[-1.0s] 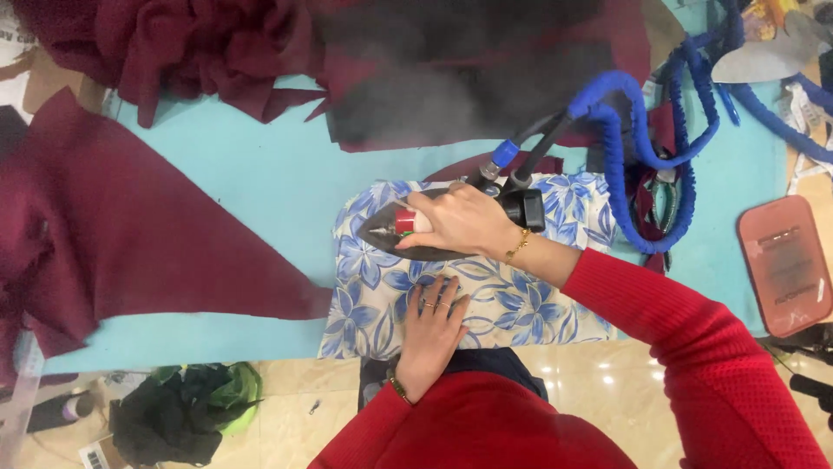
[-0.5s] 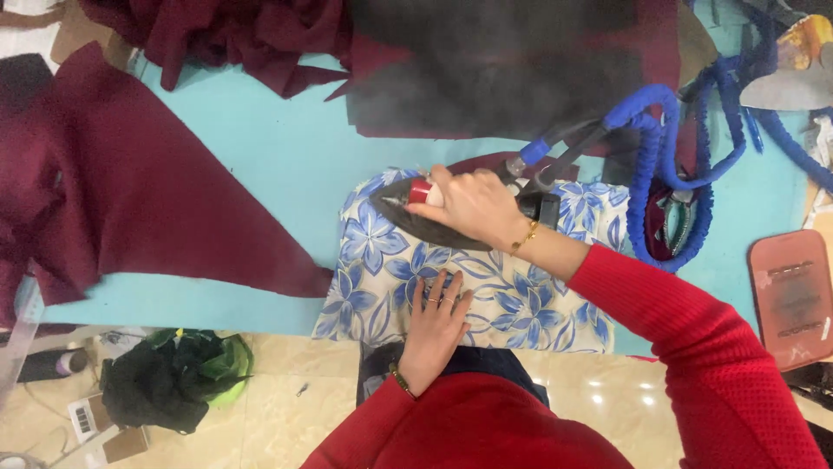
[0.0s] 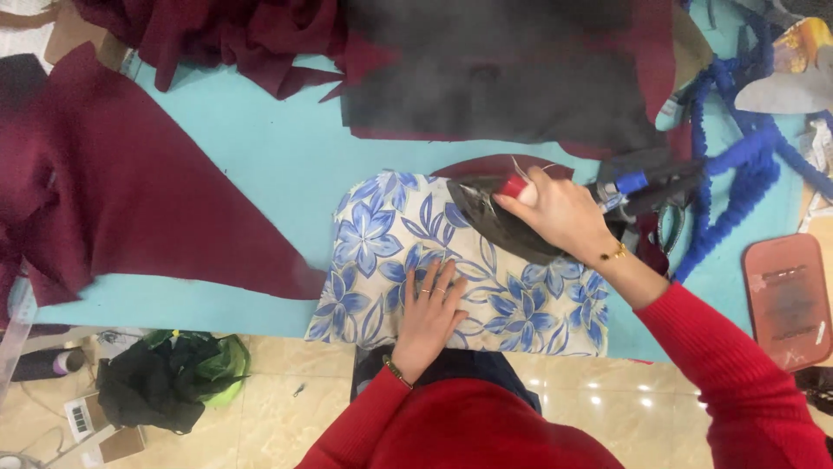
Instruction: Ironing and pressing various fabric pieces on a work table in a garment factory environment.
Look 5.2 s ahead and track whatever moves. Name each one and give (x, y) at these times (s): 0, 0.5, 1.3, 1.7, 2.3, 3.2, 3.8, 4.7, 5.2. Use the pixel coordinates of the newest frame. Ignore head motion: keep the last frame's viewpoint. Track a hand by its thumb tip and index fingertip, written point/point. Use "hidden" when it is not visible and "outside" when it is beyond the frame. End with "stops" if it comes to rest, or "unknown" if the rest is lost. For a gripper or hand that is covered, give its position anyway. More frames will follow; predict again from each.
black steam iron with blue hose: (534, 216) (536, 217) (546, 236) (563, 244) (569, 237) (499, 216) (463, 219) (460, 239) (556, 234)
white cloth with blue floral print: (466, 264) (466, 264) (466, 264) (472, 267) (489, 292) (468, 274) stops
left hand: (467, 308)/(465, 277) (479, 286)/(468, 249) (451, 265)/(444, 253) (375, 196)/(358, 179) (473, 318)/(475, 318) (376, 184)/(374, 181) (357, 229)/(350, 219) (361, 250)/(347, 232) (365, 230)/(347, 206)
right hand: (496, 202)/(529, 190) (502, 203)/(537, 195) (517, 259)/(540, 229) (545, 290)/(555, 252) (536, 267)/(564, 238) (463, 213)/(495, 192) (420, 234)/(443, 206) (416, 245)/(443, 218) (516, 253)/(545, 225)

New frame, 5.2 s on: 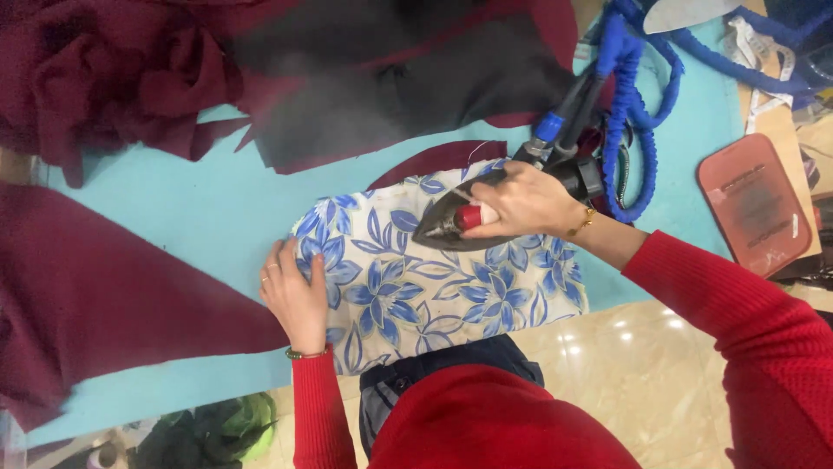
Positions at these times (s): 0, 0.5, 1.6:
black steam iron with blue hose: (497, 208) (480, 199) (515, 199)
white cloth with blue floral print: (437, 267) (440, 265) (464, 275)
left hand: (318, 257)/(292, 240) (311, 236)/(297, 231) (439, 325)/(438, 321)
right hand: (465, 238)/(485, 202) (447, 208)/(474, 181) (479, 258)/(492, 213)

